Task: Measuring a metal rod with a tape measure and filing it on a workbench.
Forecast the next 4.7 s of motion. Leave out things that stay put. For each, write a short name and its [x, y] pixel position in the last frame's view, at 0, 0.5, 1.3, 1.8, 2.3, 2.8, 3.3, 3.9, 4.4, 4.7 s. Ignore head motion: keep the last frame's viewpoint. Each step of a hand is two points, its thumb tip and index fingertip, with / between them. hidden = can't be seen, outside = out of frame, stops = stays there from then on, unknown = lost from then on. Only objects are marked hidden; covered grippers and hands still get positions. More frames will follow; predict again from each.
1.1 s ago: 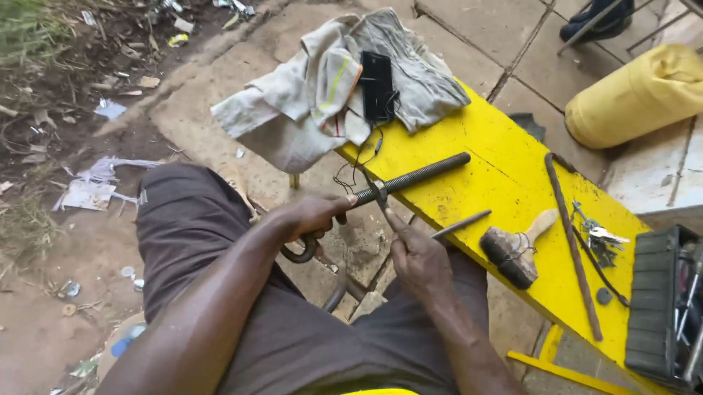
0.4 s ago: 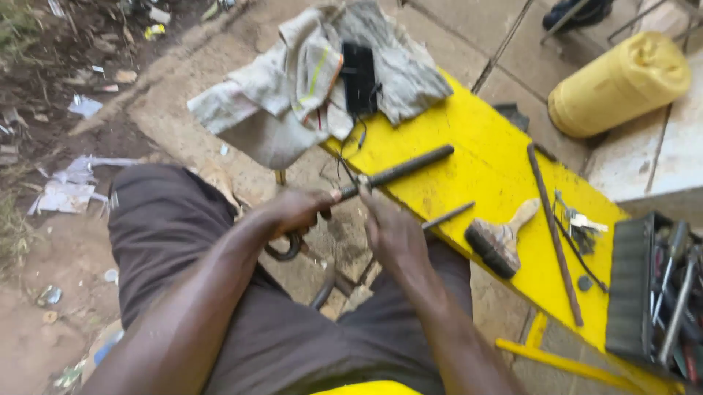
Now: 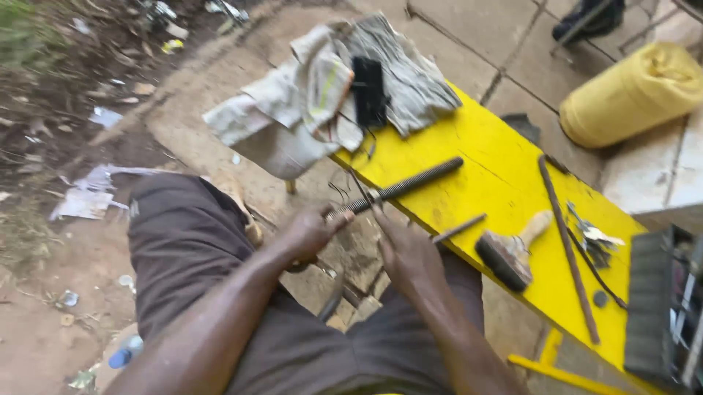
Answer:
threaded metal rod with looped end and nut: [372, 199] [377, 202] [385, 216] [373, 220] [383, 211] [380, 209] [379, 203] [377, 202] [379, 202] [384, 203]
slim metal hand file: [364, 192] [383, 217] [385, 222] [362, 196] [412, 224] [393, 228] [401, 236] [390, 221] [357, 196] [360, 192]
left hand: [358, 217]/[341, 224] [352, 226]/[338, 217] [363, 245]/[348, 237] [348, 230]/[341, 228] [362, 253]/[362, 235] [358, 227]/[351, 239] [352, 218]/[353, 235] [349, 214]/[351, 235] [351, 214]/[352, 232] [362, 224]/[355, 232]
right hand: [383, 240]/[373, 207] [406, 263]/[395, 235] [416, 262]/[400, 231] [389, 229]/[374, 207] [430, 267]/[424, 237] [417, 273]/[398, 247] [412, 265]/[393, 238] [410, 266]/[392, 236] [384, 226]/[371, 208] [385, 235]/[371, 210]

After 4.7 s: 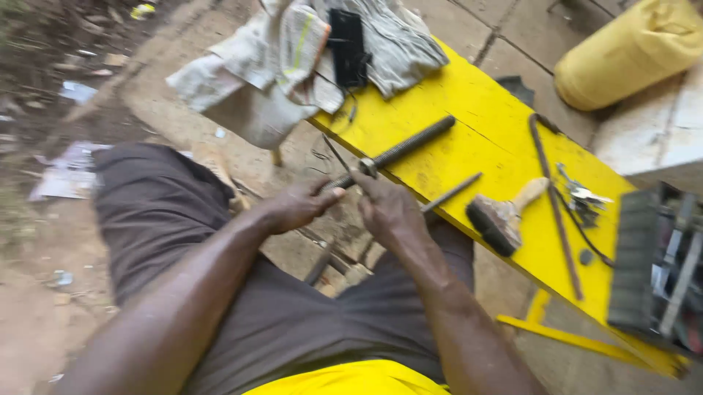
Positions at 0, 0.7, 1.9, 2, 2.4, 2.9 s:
slim metal hand file: [339, 157] [355, 179] [384, 192] [380, 191] [344, 154] [362, 172]
left hand: [343, 190]/[338, 199] [351, 207]/[339, 201] [345, 210]/[332, 202] [344, 212]/[332, 206] [353, 214]/[340, 205] [343, 192]/[335, 193]
right hand: [367, 200]/[352, 175] [377, 222]/[368, 188] [411, 232]/[393, 204] [408, 230]/[387, 204] [367, 189]/[351, 167] [394, 213]/[377, 187]

